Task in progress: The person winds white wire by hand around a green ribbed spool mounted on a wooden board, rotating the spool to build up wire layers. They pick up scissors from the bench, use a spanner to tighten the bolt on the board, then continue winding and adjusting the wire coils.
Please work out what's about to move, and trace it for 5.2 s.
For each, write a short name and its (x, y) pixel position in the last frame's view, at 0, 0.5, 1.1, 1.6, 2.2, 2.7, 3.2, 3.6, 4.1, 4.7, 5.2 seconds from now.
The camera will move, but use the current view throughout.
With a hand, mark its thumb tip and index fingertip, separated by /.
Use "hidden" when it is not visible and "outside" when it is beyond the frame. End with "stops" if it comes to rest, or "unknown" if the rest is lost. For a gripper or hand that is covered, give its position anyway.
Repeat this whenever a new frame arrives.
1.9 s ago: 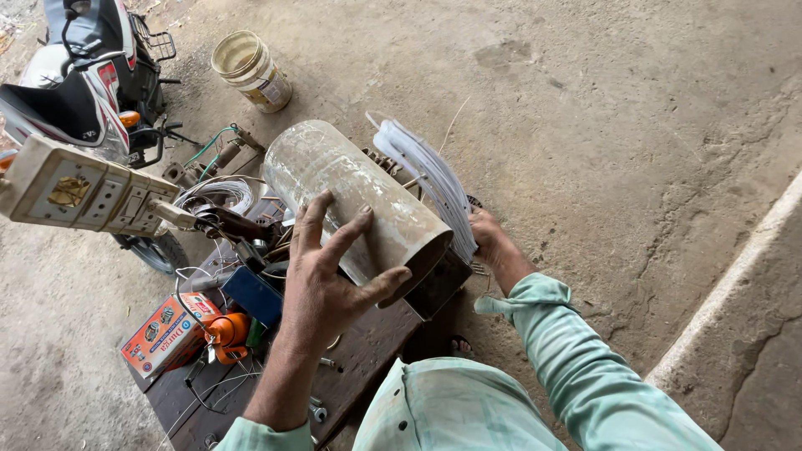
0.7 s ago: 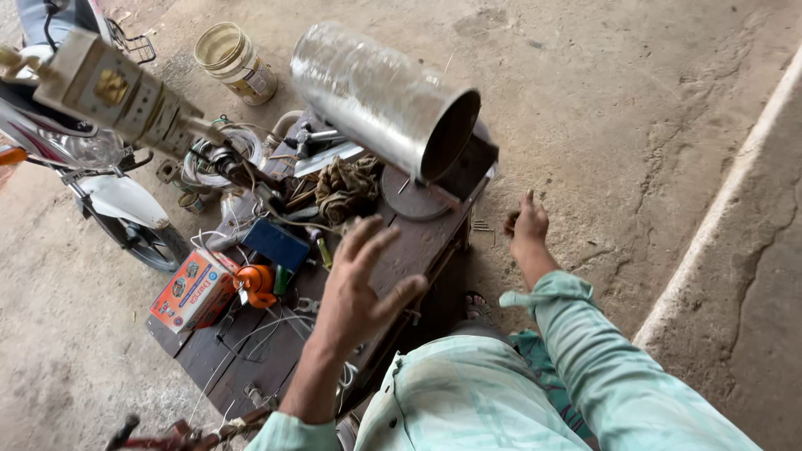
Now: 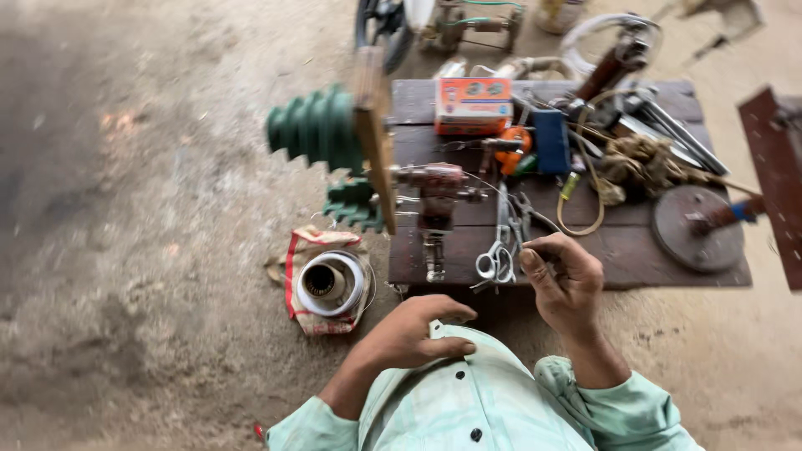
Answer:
green ribbed spool on wooden board: (332, 132) (348, 129) (308, 121) (326, 113) (341, 111) (323, 105) stops
long strand of white wire: (371, 288) (371, 288) (371, 288) (371, 288) (371, 288) (371, 288) (371, 288) (371, 294) (329, 328) (302, 270) (286, 259)
left hand: (470, 352)/(470, 317) (315, 132)/(326, 131) (324, 132)/(341, 111) (376, 146)/(380, 123) (257, 312)/(268, 316) (259, 334)/(253, 336) (248, 361)/(235, 349) (233, 344)/(223, 331) (238, 347)/(230, 340) (234, 354)/(237, 341) (183, 271)/(191, 261)
right hand: (527, 257)/(527, 253) (408, 168)/(421, 65) (371, 126)/(372, 47) (360, 92)/(383, 30) (406, 156)/(422, 130) (340, 319)/(349, 316) (329, 311)/(341, 307) (330, 307)/(339, 296) (315, 312)/(321, 310) (251, 248)/(261, 246) (252, 228)/(263, 220)

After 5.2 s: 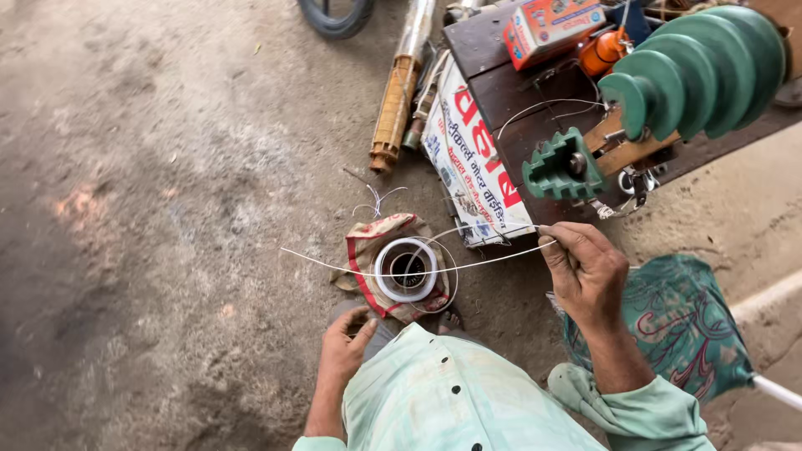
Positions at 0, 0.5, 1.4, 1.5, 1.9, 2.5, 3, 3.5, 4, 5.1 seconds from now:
green ribbed spool on wooden board: (695, 81) (695, 81) (695, 81) (695, 81) (695, 81) (695, 81) (643, 97) (663, 100) (668, 99) (645, 108)
long strand of white wire: (489, 261) (422, 217) (586, 143) (611, 135) (609, 167) (589, 134) (548, 191) (590, 197) (597, 191) (573, 185)
left hand: (375, 321)/(368, 308) (321, 143)/(348, 130) outside/(568, 24) outside/(588, 20) (606, 60)/(606, 74) (755, 7)/(752, 10) (773, 76)/(756, 85) (801, 72)/(770, 87) outside/(772, 80) (777, 92)/(759, 98)
right hand: (542, 240)/(546, 228) (484, 192)/(495, 184) (655, 89)/(684, 90) (699, 59)/(727, 58) (703, 149)/(709, 157) (556, 208)/(571, 213) (559, 219)/(569, 222) (578, 215)/(578, 211) (522, 100)/(519, 106) (535, 62)/(537, 65)

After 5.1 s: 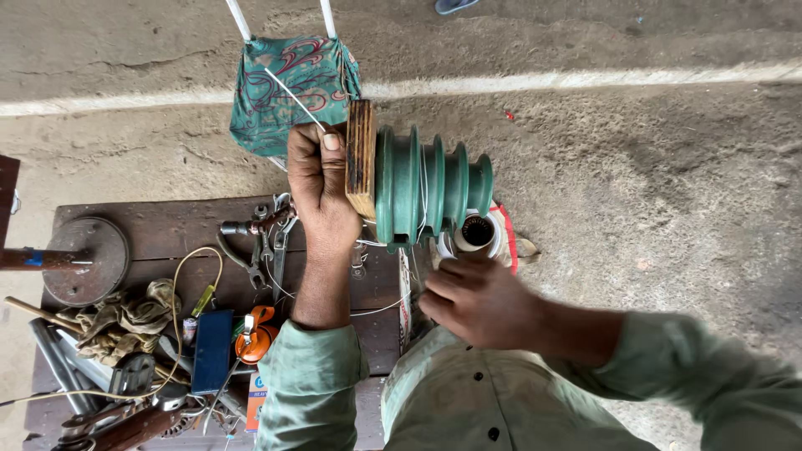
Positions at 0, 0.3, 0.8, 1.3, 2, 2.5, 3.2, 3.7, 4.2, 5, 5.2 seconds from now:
right hand: (432, 306)/(438, 297) (431, 84)/(457, 88) (444, 272)/(449, 273) (424, 243)/(444, 238) (417, 212)/(419, 215) (436, 109)/(470, 94) (452, 158)/(487, 127) (425, 306)/(436, 299) (418, 192)/(416, 175) (419, 219)/(428, 235) (418, 311)/(429, 301)

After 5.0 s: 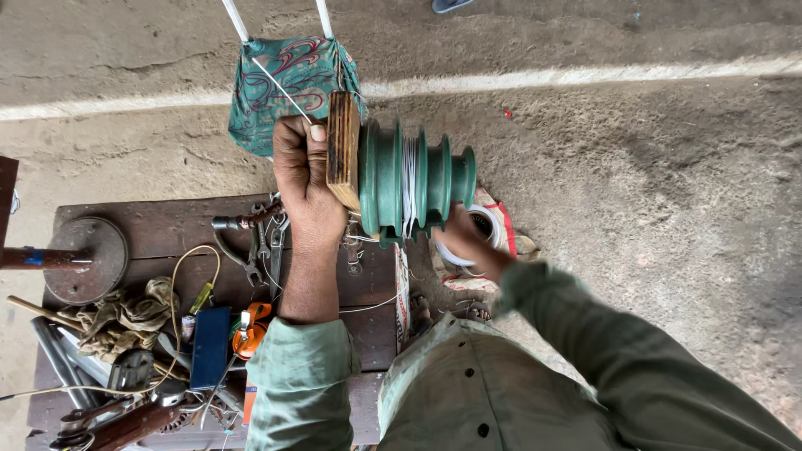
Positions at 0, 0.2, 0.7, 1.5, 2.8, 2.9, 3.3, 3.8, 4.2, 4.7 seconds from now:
long strand of white wire: (409, 184) (410, 183) (412, 183) (411, 183) (409, 184) (412, 183) (413, 182) (432, 181) (425, 181) (435, 178)
left hand: (316, 129)/(321, 138) (315, 127)/(320, 137) (316, 129)/(323, 139) (315, 130)/(323, 140) (316, 130)/(320, 137) (316, 128)/(323, 139) (317, 131)/(325, 139) (329, 129)/(332, 139) stops
right hand: (414, 215)/(423, 231) (411, 305)/(422, 295) (408, 182)/(411, 172) (410, 220)/(416, 232) (418, 90)/(447, 100) (417, 172)/(411, 169) (427, 273)/(431, 269) (431, 215)/(443, 202) (424, 276)/(439, 266) (412, 230)/(421, 226)

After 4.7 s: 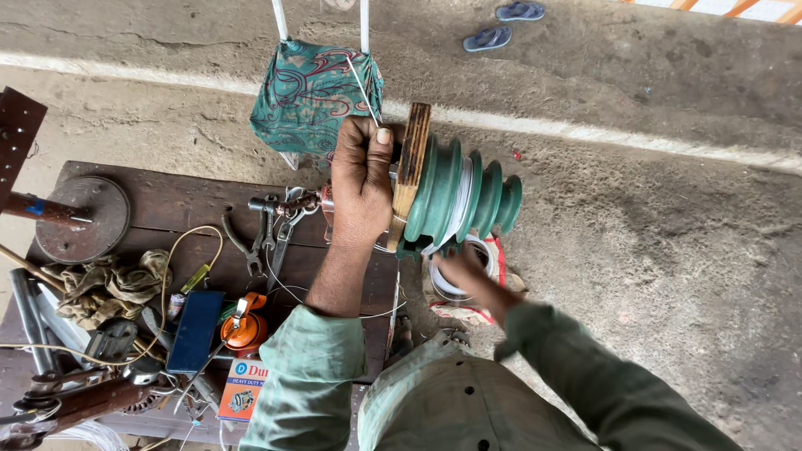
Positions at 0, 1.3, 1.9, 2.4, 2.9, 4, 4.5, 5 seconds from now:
left hand: (384, 132)/(384, 144) (383, 131)/(380, 143) (382, 133)/(383, 143) (385, 132)/(385, 141) (386, 132)/(387, 141) (388, 131)/(386, 141) (394, 127)/(391, 138) (422, 135)/(413, 105)
right hand: (423, 247)/(432, 245) (473, 108)/(489, 105) (450, 269)/(469, 265) (426, 261)/(442, 253) (476, 129)/(497, 132) (432, 241)/(435, 228) (479, 149)/(506, 140) (423, 270)/(431, 272)

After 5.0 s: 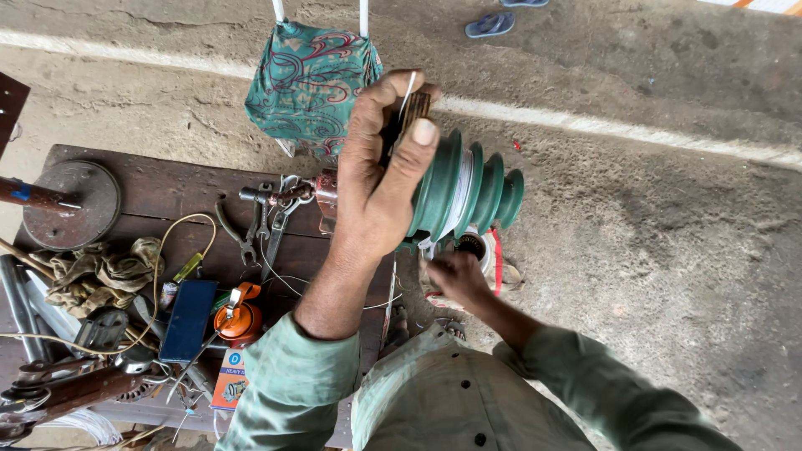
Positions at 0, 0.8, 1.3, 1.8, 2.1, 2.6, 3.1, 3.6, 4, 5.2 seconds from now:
left hand: (421, 126)/(413, 94) (424, 124)/(431, 107) (431, 136)/(444, 108) (432, 133)/(448, 109) (427, 136)/(443, 109) (431, 129)/(446, 112) stops
right hand: (420, 262)/(428, 265) (421, 244)/(428, 245) (486, 128)/(510, 127) (412, 286)/(419, 284) (491, 141)/(517, 134) (419, 269)/(427, 272) (473, 102)/(490, 112) (436, 293)/(447, 287) (443, 142)/(455, 135) (434, 283)/(447, 289)

